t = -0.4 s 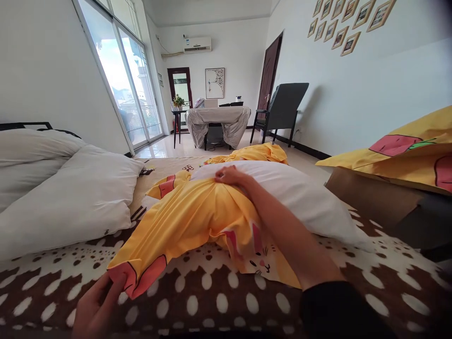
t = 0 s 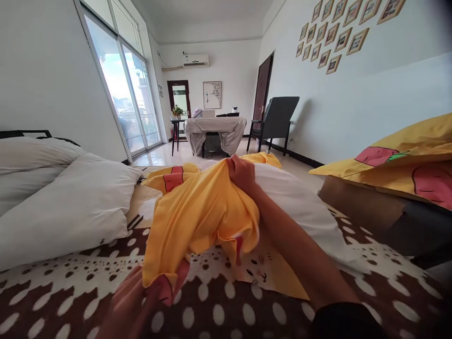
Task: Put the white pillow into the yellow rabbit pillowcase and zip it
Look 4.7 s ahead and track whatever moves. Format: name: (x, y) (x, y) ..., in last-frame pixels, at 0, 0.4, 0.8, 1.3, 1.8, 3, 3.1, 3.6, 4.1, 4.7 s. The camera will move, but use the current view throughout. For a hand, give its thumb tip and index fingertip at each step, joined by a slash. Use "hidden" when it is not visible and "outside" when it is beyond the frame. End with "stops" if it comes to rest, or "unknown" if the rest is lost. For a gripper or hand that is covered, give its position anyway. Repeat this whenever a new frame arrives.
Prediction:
white pillow: (282, 200) (314, 174) (306, 204) (315, 205) (316, 207) (317, 217) (316, 218) (319, 218) (327, 215) (334, 212)
yellow rabbit pillowcase: (201, 212) (188, 170) (188, 194) (177, 188) (180, 184) (189, 182) (188, 179) (178, 189) (206, 191) (195, 188)
left hand: (154, 282)/(157, 285) (156, 211)/(156, 212) (152, 191)/(151, 182) (200, 187)/(199, 179) (209, 197)/(214, 192) (195, 195)/(193, 193) (199, 191)/(195, 191) (203, 178)/(207, 171) (257, 204)/(261, 209) (247, 201)/(245, 210)
right hand: (229, 159)/(230, 165) (237, 195)/(244, 200) (232, 229)/(240, 236) (220, 204)/(214, 196) (224, 201)/(212, 185) (217, 207)/(218, 184) (215, 209)/(217, 190) (214, 229)/(210, 208) (242, 193)/(230, 198) (232, 164)/(222, 154)

